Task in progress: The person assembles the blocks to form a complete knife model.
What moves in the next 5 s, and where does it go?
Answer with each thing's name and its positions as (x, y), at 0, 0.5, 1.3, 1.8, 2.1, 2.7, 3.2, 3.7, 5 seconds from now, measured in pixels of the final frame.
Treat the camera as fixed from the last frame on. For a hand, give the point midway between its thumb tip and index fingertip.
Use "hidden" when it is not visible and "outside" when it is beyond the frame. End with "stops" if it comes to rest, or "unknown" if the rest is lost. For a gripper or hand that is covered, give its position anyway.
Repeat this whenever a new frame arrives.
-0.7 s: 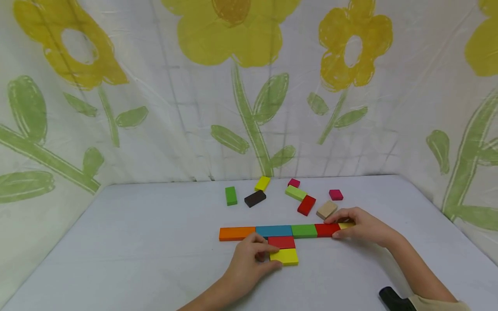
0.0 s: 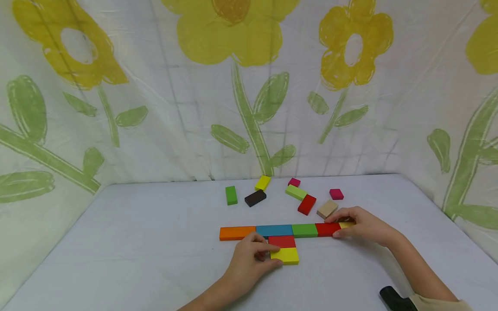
red block: (307, 205) (307, 205) (307, 205) (307, 205) (308, 204) (308, 202) (307, 203) (289, 216) (286, 282)
left hand: (280, 257) (280, 253) (295, 208) (303, 201) (304, 203) (304, 202) (304, 204) (286, 219) (285, 285)

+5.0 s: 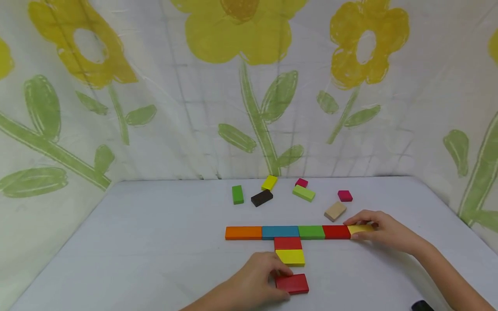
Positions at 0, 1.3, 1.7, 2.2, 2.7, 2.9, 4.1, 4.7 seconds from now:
red block: (292, 284) (292, 273) stops
left hand: (290, 287) (288, 276) (288, 274) (278, 254) stops
right hand: (345, 231) (346, 232) (346, 231) (346, 231) (346, 231) (345, 231) (320, 207) (280, 198)

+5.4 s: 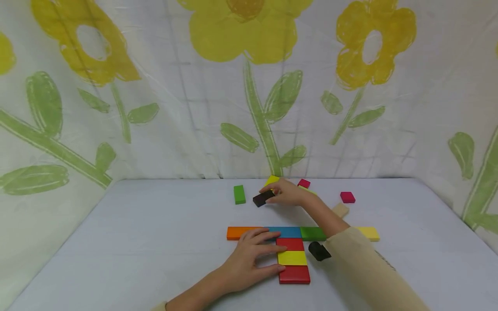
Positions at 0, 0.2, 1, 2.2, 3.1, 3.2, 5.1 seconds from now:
dark brown block: (264, 198) (266, 199) (277, 204) (314, 224) (317, 245) stops
right hand: (261, 198) (263, 200) (274, 203) (311, 225) (314, 247) stops

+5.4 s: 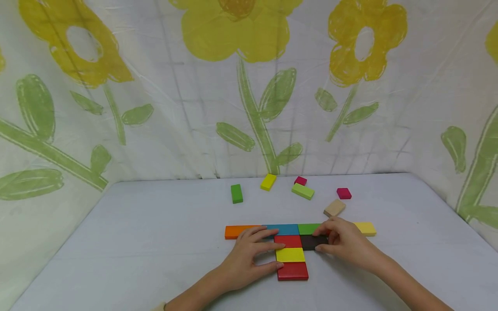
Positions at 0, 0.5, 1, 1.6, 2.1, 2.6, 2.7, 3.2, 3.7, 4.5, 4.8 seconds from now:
light green block: (303, 191) (303, 191) (303, 191) (302, 191) (303, 192) (306, 197) (308, 201) (315, 221) (318, 242) (319, 253) (317, 255)
right hand: (312, 244) (314, 232) (307, 201) (300, 191) (301, 193) (304, 200) (305, 203) (313, 223) (318, 242) (318, 253) (317, 254)

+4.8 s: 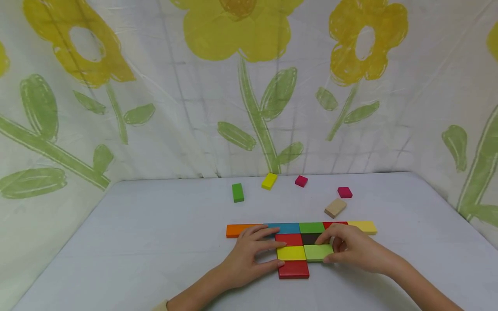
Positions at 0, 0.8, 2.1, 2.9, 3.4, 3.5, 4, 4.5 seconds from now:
right hand: (318, 253) (316, 254) (315, 236) (286, 193) (271, 181) (269, 181) (265, 181) (265, 186)

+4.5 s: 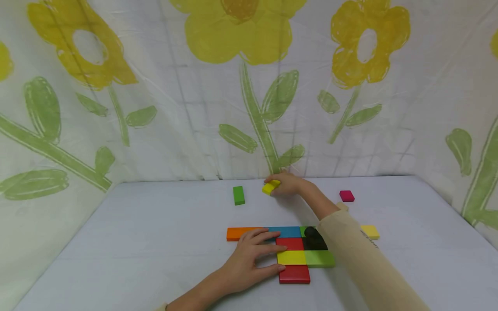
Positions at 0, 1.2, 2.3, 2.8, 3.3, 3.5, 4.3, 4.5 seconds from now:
bright yellow block: (272, 187) (279, 193) (297, 209) (307, 218) (316, 236) (319, 244) (324, 267) (325, 269)
right hand: (266, 189) (271, 194) (287, 210) (296, 219) (303, 238) (306, 246) (312, 271) (312, 273)

